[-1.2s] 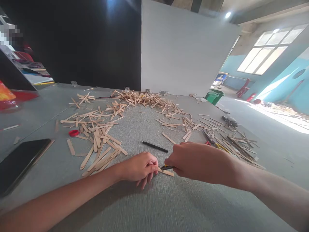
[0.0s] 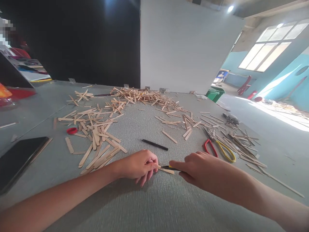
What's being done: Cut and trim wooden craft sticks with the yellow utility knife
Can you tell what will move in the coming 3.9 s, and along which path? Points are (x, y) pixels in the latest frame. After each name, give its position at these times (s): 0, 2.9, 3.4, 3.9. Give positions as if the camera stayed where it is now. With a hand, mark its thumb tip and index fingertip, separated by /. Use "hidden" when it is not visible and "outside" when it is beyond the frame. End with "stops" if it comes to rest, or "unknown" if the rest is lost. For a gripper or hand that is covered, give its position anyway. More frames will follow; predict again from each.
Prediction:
yellow utility knife: (172, 168) (177, 186) (178, 181) (187, 182)
wooden craft stick: (165, 170) (154, 175) (158, 165) (161, 176)
left hand: (160, 168)/(155, 175) (165, 154)/(148, 169) (174, 179)/(170, 164) (179, 196)/(166, 171)
right hand: (186, 170)/(176, 169) (182, 180)/(183, 185) (179, 187)/(176, 186) (194, 193)/(191, 196)

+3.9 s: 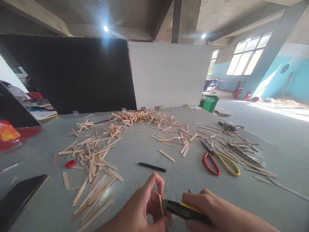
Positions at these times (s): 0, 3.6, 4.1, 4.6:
yellow utility knife: (186, 211) (202, 182) (202, 181) (201, 177)
wooden craft stick: (161, 205) (144, 193) (144, 193) (148, 184)
right hand: (195, 224)/(191, 229) (203, 187)/(209, 193) (203, 185)/(210, 192) (206, 185)/(196, 175)

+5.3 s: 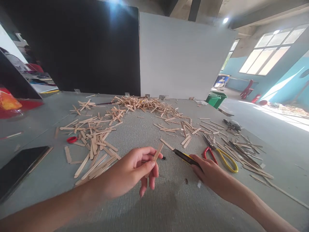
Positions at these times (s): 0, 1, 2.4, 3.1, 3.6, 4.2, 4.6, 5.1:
wooden craft stick: (156, 155) (155, 153) (154, 156) (154, 153) (154, 151) (151, 144) (149, 141) (149, 139)
red and yellow handled scissors: (216, 153) (216, 153) (216, 153) (216, 153) (216, 153) (216, 153) (222, 158) (214, 149)
left hand: (163, 161)/(160, 164) (156, 148)/(158, 164) (157, 164)/(158, 168) (156, 154)/(159, 165) (156, 153)/(160, 164) (153, 148)/(155, 147) (151, 146)/(154, 146) (151, 143)/(153, 149)
right hand: (193, 164)/(187, 160) (192, 165)/(188, 163) (192, 165)/(188, 163) (193, 165)/(188, 162) (193, 164)/(189, 164) (206, 152)/(205, 158) (222, 159)/(226, 162) (208, 155)/(212, 149)

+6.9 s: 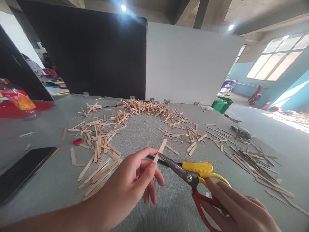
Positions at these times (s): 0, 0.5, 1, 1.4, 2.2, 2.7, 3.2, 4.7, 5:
left hand: (162, 159)/(160, 153) (163, 159)/(158, 153) (162, 158)/(158, 153) (160, 156)/(158, 153) (162, 159)/(160, 154) (161, 162)/(163, 156) (161, 164)/(159, 156) (161, 164)/(161, 156) (162, 166)/(165, 161)
right hand: (211, 201)/(203, 182) (202, 200)/(197, 188) (193, 199)/(202, 214) (199, 194)/(196, 184) (204, 195)/(201, 180) (209, 196)/(202, 180) (207, 199)/(200, 181) (210, 198)/(204, 180) (213, 197)/(204, 180)

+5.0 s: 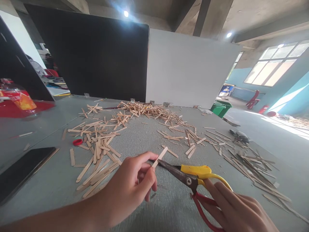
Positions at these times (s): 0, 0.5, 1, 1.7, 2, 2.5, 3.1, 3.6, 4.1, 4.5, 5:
wooden craft stick: (159, 158) (159, 159) (158, 155) (158, 153) (158, 154) (159, 153) (159, 153) (157, 162) (156, 181) (151, 187) (152, 184)
red and yellow handled scissors: (195, 185) (195, 187) (194, 186) (195, 187) (195, 187) (194, 188) (192, 191) (202, 173) (215, 166) (222, 168) (222, 168)
black pen: (150, 159) (150, 159) (150, 159) (150, 159) (150, 159) (150, 159) (150, 159) (150, 159) (150, 159) (150, 158) (146, 151)
left hand: (162, 167)/(165, 163) (161, 167)/(163, 163) (159, 162)/(159, 157) (158, 161)/(158, 153) (160, 162)/(159, 154) (160, 162)/(159, 155) (160, 162)/(159, 154) (152, 157)/(157, 159) (150, 178)/(152, 181) (148, 184)/(156, 167) (152, 191)/(160, 172)
right hand: (211, 200)/(203, 183) (212, 209)/(203, 188) (204, 203)/(201, 188) (206, 202)/(203, 185) (206, 200)/(202, 186) (210, 205)/(203, 190) (201, 211)/(196, 192) (201, 173)/(206, 180) (214, 163)/(205, 155) (200, 170)/(196, 164) (190, 157)/(191, 162)

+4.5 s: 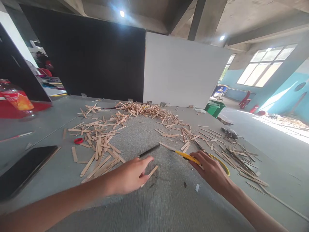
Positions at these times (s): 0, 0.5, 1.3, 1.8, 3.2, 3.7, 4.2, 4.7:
yellow utility knife: (190, 158) (188, 155) (184, 151) (189, 152) (153, 175) (172, 131) (155, 138) hidden
wooden craft stick: (150, 175) (151, 173) (128, 163) (128, 163) (128, 163) (125, 163) (133, 168) (149, 171)
black pen: (149, 151) (145, 145) (147, 145) (146, 147) hidden (123, 136) stops
left hand: (147, 175)/(154, 161) (151, 181)/(158, 165) (135, 153)/(146, 143) (139, 147)/(146, 143) unknown
right hand: (192, 161)/(189, 157) (184, 150)/(184, 155) (187, 160)/(194, 164) (197, 164)/(203, 167) (167, 183)/(158, 175) (175, 138)/(177, 137) (162, 143)/(160, 142) unknown

